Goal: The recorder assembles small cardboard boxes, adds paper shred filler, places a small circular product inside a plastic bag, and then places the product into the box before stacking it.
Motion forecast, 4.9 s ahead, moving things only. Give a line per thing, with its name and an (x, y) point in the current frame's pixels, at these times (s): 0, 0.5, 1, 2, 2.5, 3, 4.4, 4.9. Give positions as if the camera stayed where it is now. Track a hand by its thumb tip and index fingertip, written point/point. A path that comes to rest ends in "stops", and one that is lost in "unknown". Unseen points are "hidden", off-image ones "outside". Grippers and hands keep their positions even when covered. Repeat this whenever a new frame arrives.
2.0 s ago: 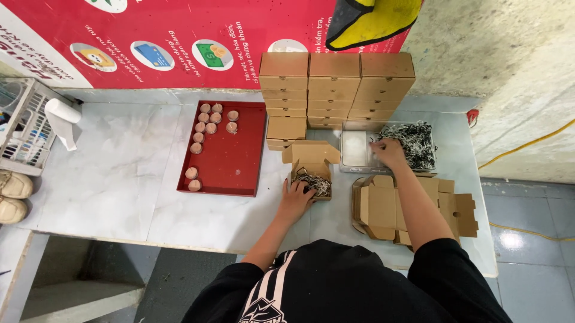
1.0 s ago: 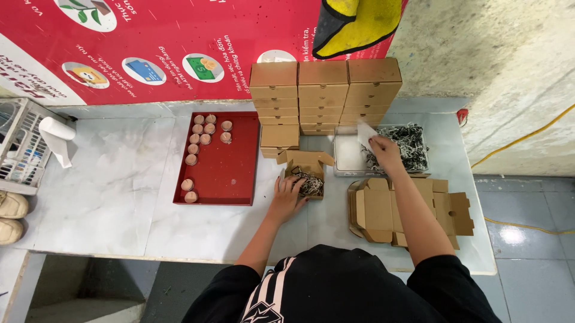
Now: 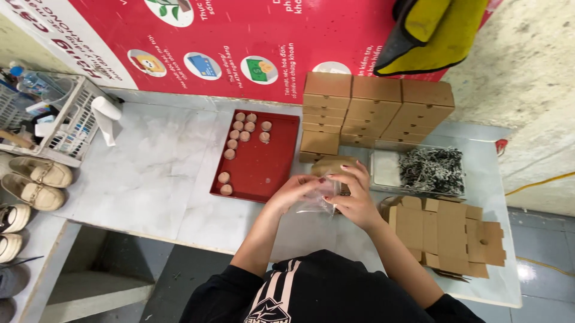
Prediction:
small clear plastic bag: (316, 196) (282, 191) (256, 190) (206, 156) (207, 158) (208, 152) (275, 179) (283, 168)
small round pink product: (224, 178) (224, 178) (224, 178) (224, 178) (220, 176) (253, 162) (274, 163) (284, 160)
left hand: (314, 180)/(325, 184) (283, 184)/(285, 181) (255, 186)/(253, 181) (196, 159)/(194, 157) (196, 164)/(195, 161) (198, 162)/(199, 157) (265, 181)/(270, 177) (270, 169)/(275, 164)
right hand: (325, 202)/(333, 203) (294, 194)/(288, 178) (264, 191)/(266, 186) (227, 193)/(220, 182) (227, 194)/(219, 184) (253, 170)/(251, 159) (277, 166)/(274, 162) (295, 164)/(291, 158)

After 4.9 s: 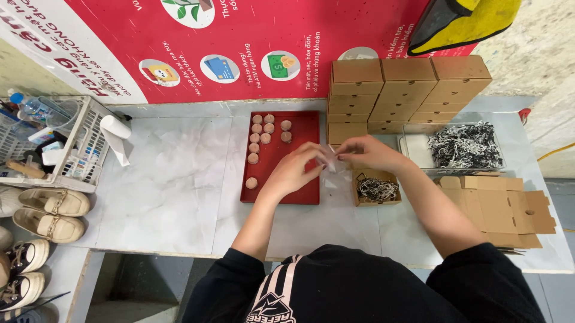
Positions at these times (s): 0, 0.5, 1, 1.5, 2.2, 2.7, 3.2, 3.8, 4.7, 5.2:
small cardboard box with paper shreds: (376, 186) (376, 186) (376, 186) (376, 186) (376, 186) (376, 186) (376, 185) (390, 183) (386, 165) (387, 161)
small clear plastic bag: (332, 169) (333, 158) (338, 163) (338, 158) (356, 168) (377, 186) (375, 191) (388, 187) (385, 167) hidden
small round pink product: (331, 160) (332, 156) (338, 158) (342, 155) (363, 168) (385, 186) (382, 192) (397, 187) (396, 166) hidden
left hand: (322, 171)/(327, 165) (323, 159)/(322, 150) (327, 165)/(326, 154) (327, 163)/(331, 157) (334, 167)/(336, 164) (362, 186)/(358, 186) (363, 197)/(350, 180) (382, 208)/(366, 169) (372, 186)/(344, 146) (371, 177)/(357, 153)
right hand: (342, 163)/(335, 158) (345, 151)/(344, 148) (351, 153)/(352, 153) (356, 157)/(354, 158) (380, 171)/(378, 168) (402, 182)/(404, 175) (390, 191)/(399, 178) (415, 178)/(406, 174) (434, 163)/(417, 146) (437, 165)/(416, 147)

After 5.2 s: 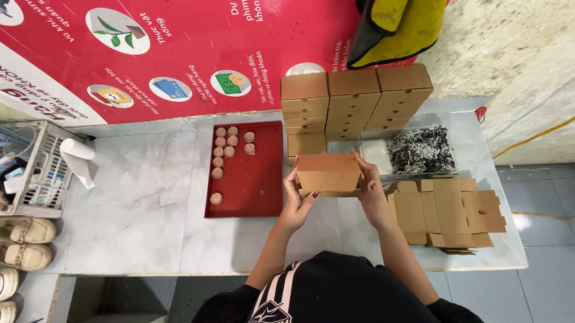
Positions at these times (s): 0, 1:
small cardboard box with paper shreds: (328, 175) (310, 161)
left hand: (316, 191)/(301, 168) (294, 169)/(287, 154)
right hand: (372, 178)/(357, 158) (329, 172)/(333, 154)

